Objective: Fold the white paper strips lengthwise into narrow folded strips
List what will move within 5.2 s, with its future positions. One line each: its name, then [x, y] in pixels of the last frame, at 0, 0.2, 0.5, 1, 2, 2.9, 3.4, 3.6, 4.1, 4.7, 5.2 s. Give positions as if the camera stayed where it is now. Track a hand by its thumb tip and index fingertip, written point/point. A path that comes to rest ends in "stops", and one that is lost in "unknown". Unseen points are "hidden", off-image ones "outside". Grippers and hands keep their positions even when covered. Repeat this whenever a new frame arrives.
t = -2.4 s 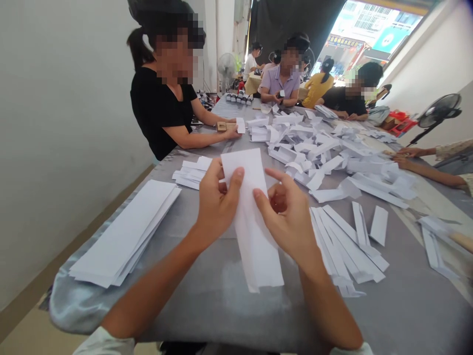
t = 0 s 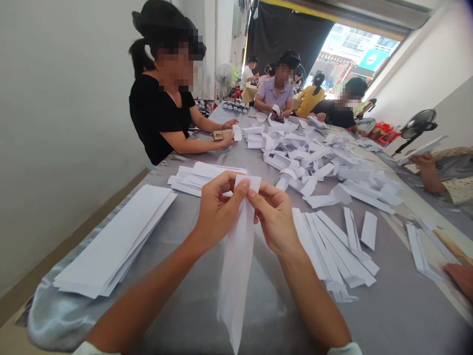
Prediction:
white paper strip: [239, 251] [241, 251] [242, 254] [241, 252] [252, 264] [253, 232] [234, 203] [232, 201] [242, 239] [238, 231] [247, 222]
left hand: [252, 179]/[250, 187] [254, 181]/[253, 187] [253, 182]/[252, 186] [256, 181]/[252, 188] [254, 183]/[250, 183] [237, 178]/[231, 184] [214, 162]/[207, 168] [214, 158]/[208, 160] [252, 183]/[245, 185] [250, 181]/[239, 194] [256, 189]/[254, 186]
right hand: [247, 189]/[243, 190] [248, 191]/[244, 190] [247, 191]/[244, 190] [249, 189]/[245, 193] [254, 186]/[262, 209] [254, 213]/[240, 211] [266, 221]/[248, 214] [261, 228]/[259, 198] [248, 190]/[250, 204] [245, 195]/[248, 208] [252, 190]/[256, 204]

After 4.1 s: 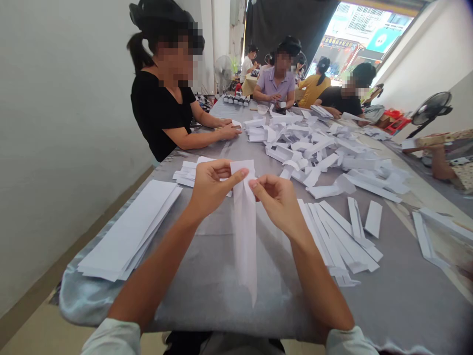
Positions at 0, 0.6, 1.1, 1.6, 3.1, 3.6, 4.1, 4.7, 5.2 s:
white paper strip: [245, 225] [240, 218] [249, 210] [244, 203] [247, 180] [242, 166] [256, 156] [257, 145] [258, 137]
left hand: [252, 172]/[246, 175] [251, 170]/[240, 184] [256, 178]/[255, 176] [255, 175]/[250, 174] [255, 182]/[251, 174] [251, 176]/[245, 170] [253, 192]/[243, 188] [254, 189]/[248, 184] [258, 183]/[249, 178]
right hand: [248, 179]/[251, 193] [245, 184]/[249, 197] [252, 179]/[257, 194] [245, 185]/[257, 201] [247, 191]/[256, 206] [244, 203]/[253, 214] [246, 192]/[252, 202] [241, 192]/[248, 208] [248, 183]/[246, 184]

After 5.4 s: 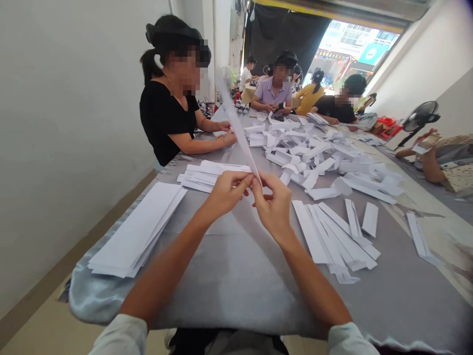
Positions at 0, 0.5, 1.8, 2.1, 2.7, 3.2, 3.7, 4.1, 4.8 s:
white paper strip: [241, 133] [270, 220] [252, 253] [252, 250] [254, 247] [253, 247] [254, 244] stops
left hand: [260, 178]/[260, 187] [245, 218]/[240, 223] [248, 235]/[247, 225] [249, 235]/[247, 224] [251, 241]/[248, 233] [253, 224]/[245, 221] [254, 203]/[248, 206] [264, 258]/[249, 239] [264, 208]/[255, 210]
right hand: [255, 179]/[250, 174] [292, 248]/[284, 237] [252, 258]/[247, 244] [248, 272]/[247, 277] [241, 309]/[239, 292] [241, 308]/[236, 294] [243, 304]/[237, 285] stops

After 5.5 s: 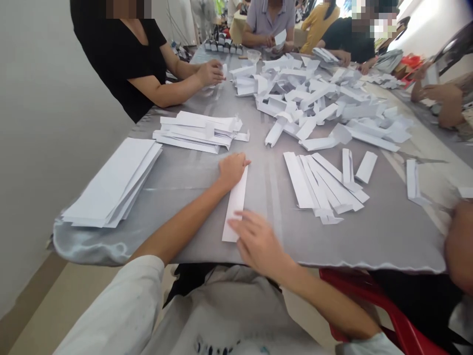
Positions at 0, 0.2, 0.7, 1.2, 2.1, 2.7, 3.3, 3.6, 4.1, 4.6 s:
white paper strip: [236, 200] [237, 201] [237, 202] [233, 222] [233, 204] [221, 199] [215, 199] [242, 183] [314, 190] [307, 185]
left hand: [248, 162]/[243, 165] [249, 161]/[244, 164] [249, 161]/[245, 166] [243, 158]/[240, 161] [234, 207]/[226, 233] [224, 225]/[217, 239] [231, 228]/[220, 243] [192, 212]/[191, 228] [129, 196]/[129, 184] [113, 192]/[120, 181]
right hand: [240, 235]/[225, 224] [250, 209]/[238, 196] [243, 259]/[232, 243] [229, 267]/[228, 248] [251, 226]/[237, 225] [235, 234]/[222, 227] [233, 229]/[225, 224] [269, 214]/[262, 204] [315, 206]/[332, 197] [296, 197]/[306, 187]

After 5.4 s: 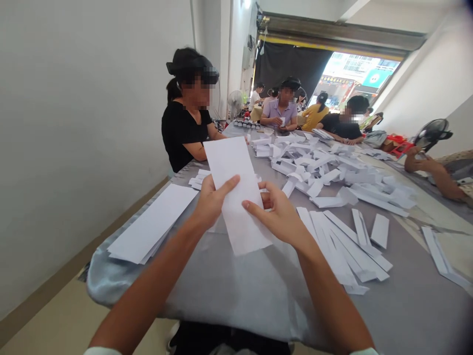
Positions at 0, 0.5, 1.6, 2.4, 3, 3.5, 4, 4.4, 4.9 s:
white paper strip: [238, 195] [240, 175] [241, 192] [244, 199] [239, 192] [239, 181] [244, 186] [246, 169] [291, 145]
left hand: [242, 175]/[238, 174] [244, 149]/[237, 135] [239, 152]/[239, 148] [252, 157]/[251, 155] [236, 149]/[236, 146] [239, 155]/[234, 150] [240, 152]/[233, 146] [256, 171]/[252, 174] [264, 174]/[260, 191]
right hand: [243, 201]/[250, 193] [246, 203]/[246, 187] [245, 187]/[240, 180] [239, 190]/[247, 180] [234, 207]/[238, 212] [245, 209]/[250, 213] [248, 209]/[252, 189] [260, 190]/[265, 160] [275, 170]/[276, 173]

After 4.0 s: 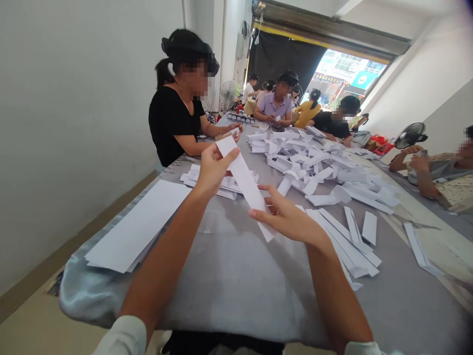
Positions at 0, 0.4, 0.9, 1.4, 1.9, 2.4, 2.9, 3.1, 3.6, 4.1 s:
white paper strip: [246, 185] [248, 166] [299, 143] [271, 151] [273, 144] [273, 143] [275, 135] [283, 120] [296, 120] [286, 129]
left hand: [242, 148]/[233, 141] [258, 169]/[253, 172] [269, 173]/[263, 191] [276, 184]/[266, 185] [276, 188]/[269, 185] [274, 190]/[270, 184] [275, 187]/[263, 184] [276, 186]/[267, 182] [274, 186]/[265, 181] [272, 182]/[264, 181]
right hand: [252, 211]/[254, 189] [265, 190]/[269, 158] [280, 169]/[279, 172] [267, 188]/[265, 183] [269, 188]/[266, 180] [269, 189]/[266, 181] [270, 194]/[271, 190] [270, 190]/[272, 187] [269, 186]/[273, 193] [269, 182]/[273, 189]

